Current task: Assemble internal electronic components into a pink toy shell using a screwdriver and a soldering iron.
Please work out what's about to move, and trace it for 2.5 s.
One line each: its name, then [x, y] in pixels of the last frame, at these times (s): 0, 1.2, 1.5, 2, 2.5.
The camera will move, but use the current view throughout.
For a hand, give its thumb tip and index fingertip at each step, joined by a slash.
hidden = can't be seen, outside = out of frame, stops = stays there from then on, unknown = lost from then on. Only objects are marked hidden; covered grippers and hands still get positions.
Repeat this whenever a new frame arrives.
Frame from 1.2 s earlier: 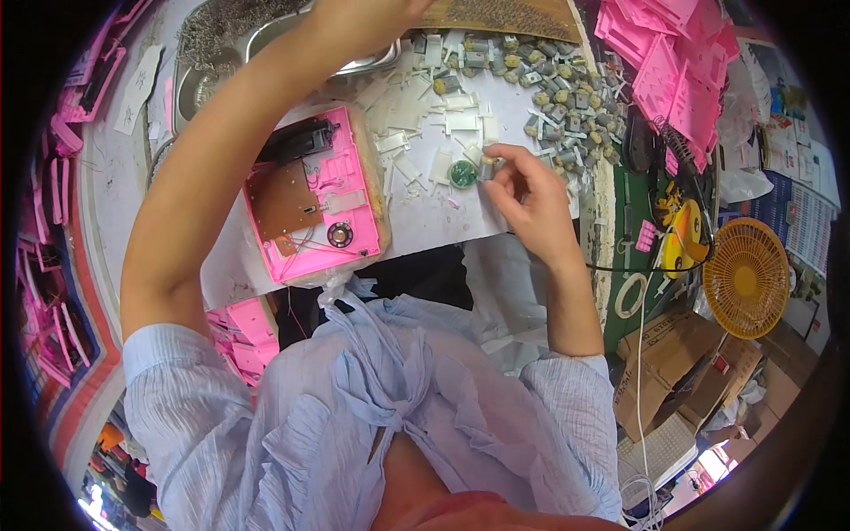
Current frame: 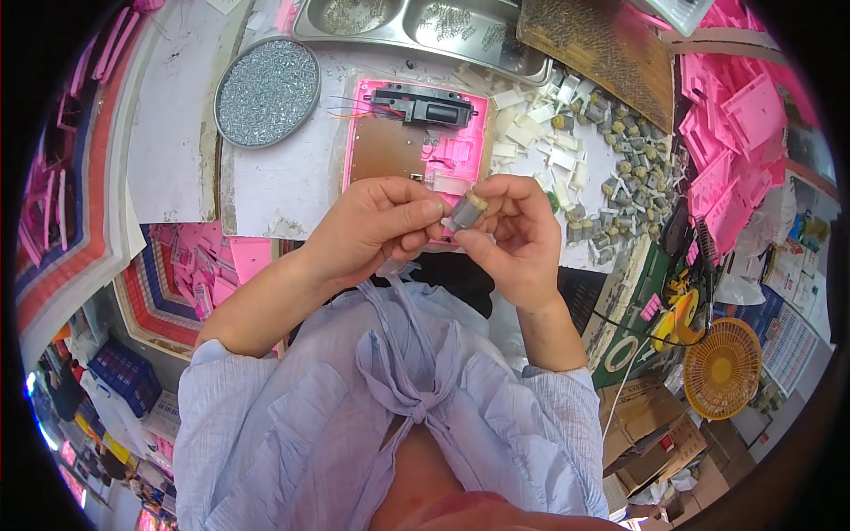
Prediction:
small grey DC motor: [467, 211] [463, 240] [467, 236] [456, 219] [465, 225]
left hand: [430, 201]/[441, 213] [434, 216]/[451, 221] [436, 234]/[452, 226] [430, 213]/[438, 204] [438, 222]/[456, 199]
right hand: [457, 236]/[475, 186] [450, 246]/[468, 240] [454, 242]/[472, 235] [457, 229]/[468, 211] [462, 243]/[476, 218]

